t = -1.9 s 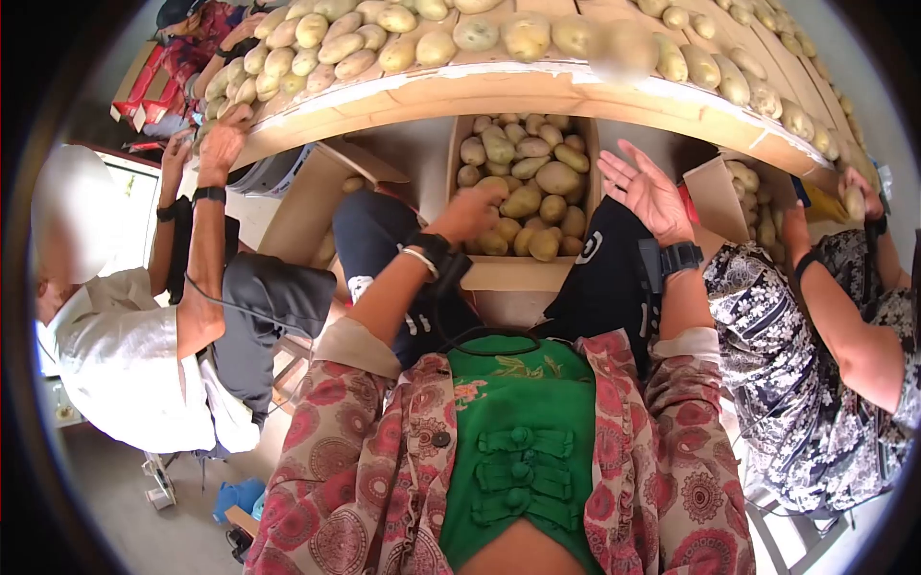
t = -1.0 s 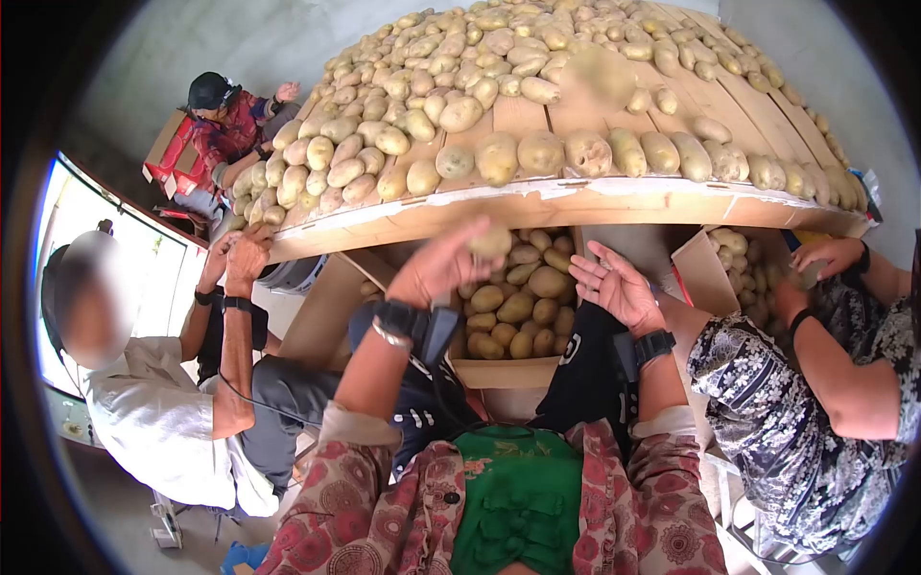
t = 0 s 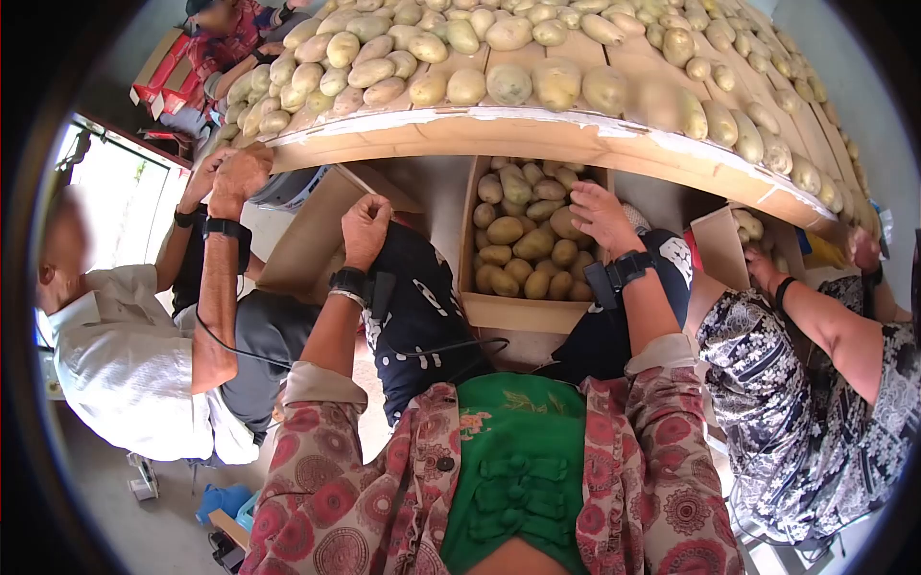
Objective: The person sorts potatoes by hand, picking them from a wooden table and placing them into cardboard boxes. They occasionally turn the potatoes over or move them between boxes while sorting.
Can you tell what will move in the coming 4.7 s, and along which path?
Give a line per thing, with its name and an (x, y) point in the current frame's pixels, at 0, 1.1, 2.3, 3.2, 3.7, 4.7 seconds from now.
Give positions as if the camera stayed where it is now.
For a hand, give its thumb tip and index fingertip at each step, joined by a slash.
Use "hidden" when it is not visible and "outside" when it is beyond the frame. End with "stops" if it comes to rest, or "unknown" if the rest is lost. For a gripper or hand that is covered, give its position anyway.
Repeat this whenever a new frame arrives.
greenish oval potato: hidden (515, 191) (544, 135) (625, 54) stops
yellow oval potato: hidden hidden hidden hidden (485, 241) (467, 122)
left hand: (388, 205)/(387, 206) (392, 204)/(391, 199) (398, 206)/(396, 203) (401, 210)/(399, 210) (489, 263)/(495, 250) (480, 77)/(502, 96)
right hand: (573, 192)/(571, 186) (501, 192)/(496, 166) (550, 122)/(552, 86) (663, 214)/(657, 205) (668, 207)/(663, 199) (671, 203)/(665, 195)

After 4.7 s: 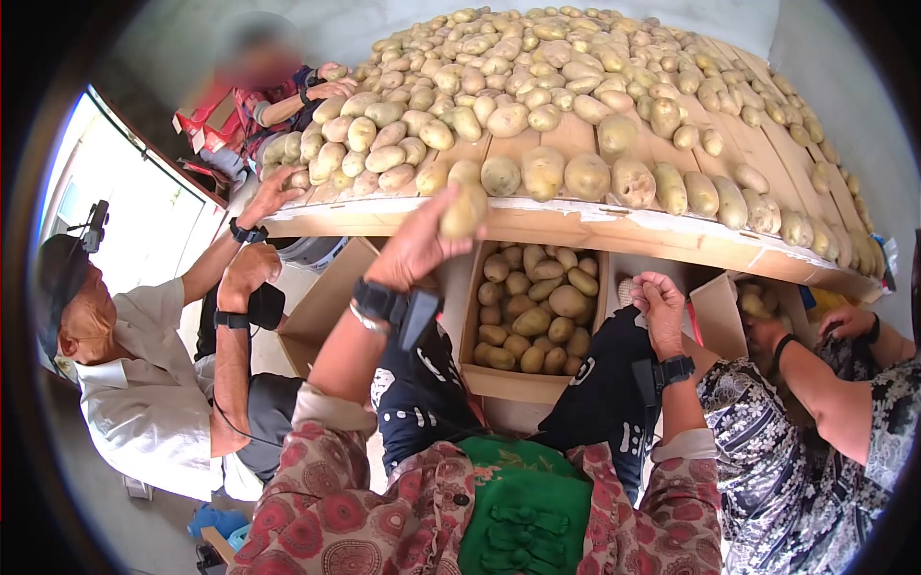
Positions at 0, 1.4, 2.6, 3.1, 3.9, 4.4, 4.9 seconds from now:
yellow oval potato: (462, 210) (434, 134) stops
large tan oblong potato: (568, 300) (568, 300) (565, 300) (566, 300) (557, 169) (553, 131) (553, 131)
left hand: (453, 183)/(477, 196) (400, 289)/(394, 292) (403, 287)/(398, 289) (405, 288)/(399, 289) (399, 294)/(393, 294) (398, 289)/(394, 290) (528, 356)/(534, 335)
right hand: (646, 283)/(641, 276) (454, 314)/(453, 308) (560, 308)/(567, 288) (556, 313)/(570, 288) (556, 160)/(512, 162) (561, 267)/(554, 255) (593, 291)/(585, 286)

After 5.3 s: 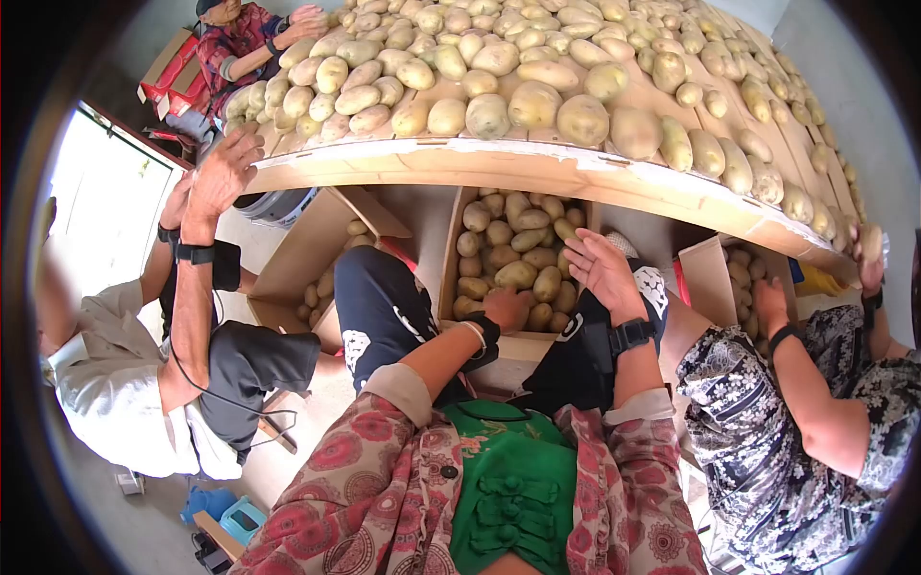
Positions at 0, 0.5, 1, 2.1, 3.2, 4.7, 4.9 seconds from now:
pale yellow potato: (515, 305) (518, 305) (511, 302) (650, 66) hidden hidden hidden
plump yellow-green potato: hidden hidden hidden hidden hidden (677, 112) (660, 52)
left hand: (517, 317)/(528, 300) (519, 321)/(520, 301) (517, 320)/(514, 298) (518, 72)/(521, 54) (517, 292)/(523, 259) (384, 250)/(384, 239) (379, 251)/(378, 243)
right hand: (589, 239)/(579, 233) (587, 240)/(576, 235) (587, 239)/(578, 233) (589, 241)/(579, 234) (580, 234)/(571, 230) (714, 119)/(698, 95) (683, 70)/(682, 65)

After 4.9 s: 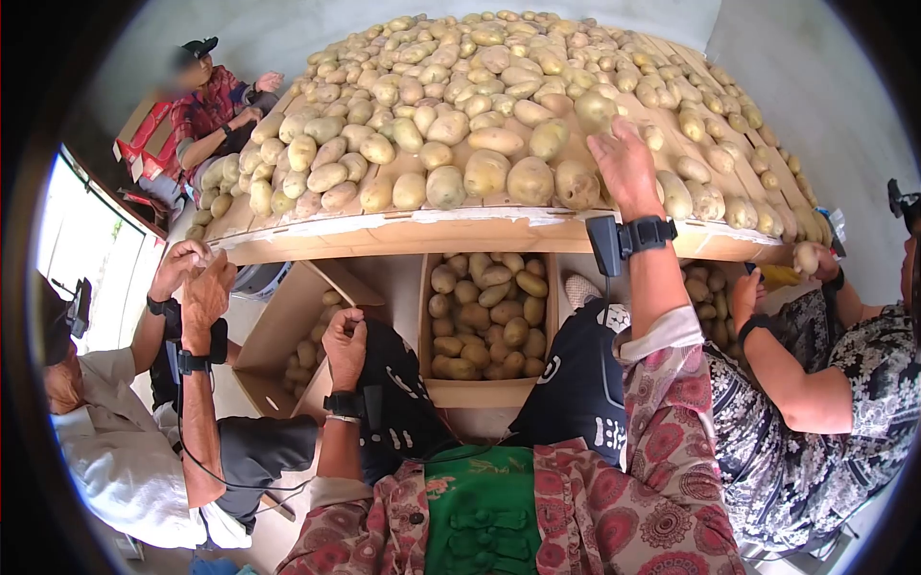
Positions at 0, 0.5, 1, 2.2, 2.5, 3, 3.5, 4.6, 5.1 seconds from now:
smooth yellow potato: hidden hidden (525, 314) (592, 205) (670, 149) hidden hidden hidden hidden
large yellow-green potato: hidden hidden hidden (511, 332) (511, 332) (511, 332) (516, 325) (399, 148) (392, 146)
left hand: (362, 323)/(360, 316) (332, 318)/(330, 313) (345, 314)/(343, 312) stops
right hand: (618, 125)/(617, 115) (529, 303)/(523, 301) (514, 312)/(528, 284) (613, 201)/(609, 180) (661, 146)/(679, 130) (616, 153)/(621, 138) (509, 333)/(508, 322) (375, 165)/(368, 132) (477, 236)/(470, 235)

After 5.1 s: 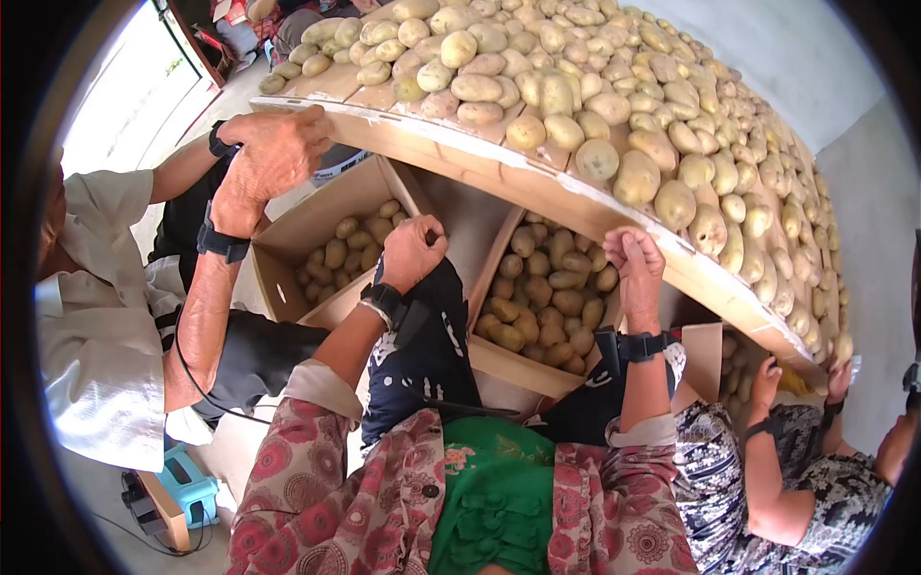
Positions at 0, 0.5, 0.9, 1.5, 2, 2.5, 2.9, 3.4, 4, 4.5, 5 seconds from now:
tan oval potato: hidden (527, 326) (525, 327) (500, 319) (534, 325) (671, 161) hidden hidden hidden hidden hidden
medium yellowish potato: hidden hidden hidden hidden hidden hidden hidden hidden (515, 268) (563, 306) (743, 196)
left hand: (440, 239)/(437, 236) (444, 241)/(442, 239) (445, 242)/(440, 240) (443, 241)/(440, 238) (445, 243)/(441, 239) (443, 242)/(438, 238) (444, 243)/(441, 240) (521, 295)/(521, 269) (515, 279)/(528, 259) (577, 300)/(562, 302) (740, 206)/(746, 187)
right hand: (628, 233)/(619, 227) (562, 324)/(564, 316) (520, 346)/(516, 318) (497, 329)/(495, 324) (533, 313)/(532, 307) (655, 173)/(657, 157) (629, 300)/(623, 294) (655, 309)/(646, 298) (646, 306)/(636, 296) (646, 305)/(637, 296) (654, 311)/(646, 301)

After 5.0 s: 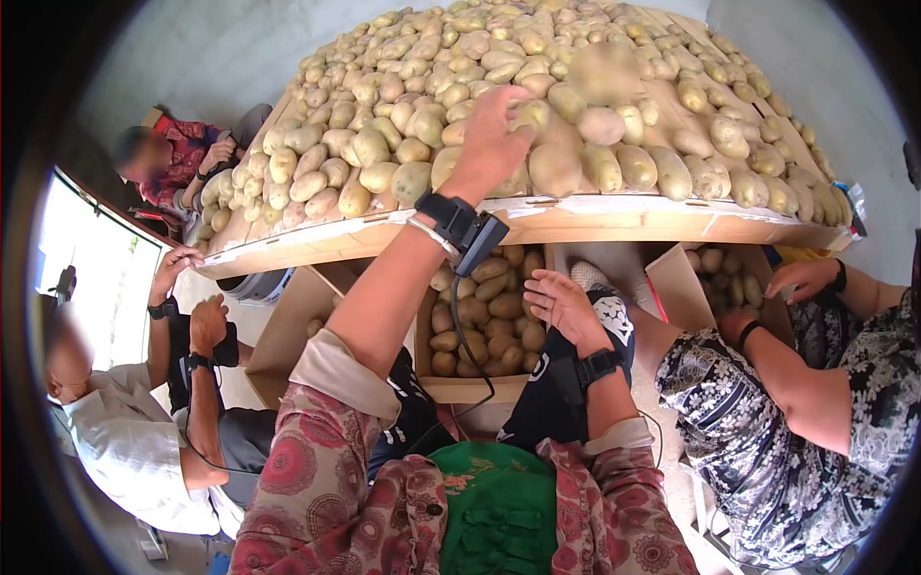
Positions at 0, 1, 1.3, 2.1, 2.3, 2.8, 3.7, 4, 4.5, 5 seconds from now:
small pale potato: hidden hidden hidden hidden (476, 271) (457, 294) hidden hidden hidden hidden
left hand: (530, 127)/(527, 104) (302, 353)/(300, 339) (289, 349)/(286, 331) (403, 382)/(377, 341) (411, 387)/(384, 336) (411, 376)/(384, 325) (417, 384)/(386, 339) (416, 374)/(397, 338) (438, 367)/(415, 346) (438, 361)/(422, 354)
right hand: (545, 279)/(536, 274) (568, 260)/(555, 253) (565, 264)/(552, 256) (492, 288)/(494, 268) (487, 280)/(483, 255) (456, 313)/(459, 293) (490, 297)/(487, 289) (470, 310)/(471, 296) (464, 330)/(467, 322) (464, 357)/(457, 339)

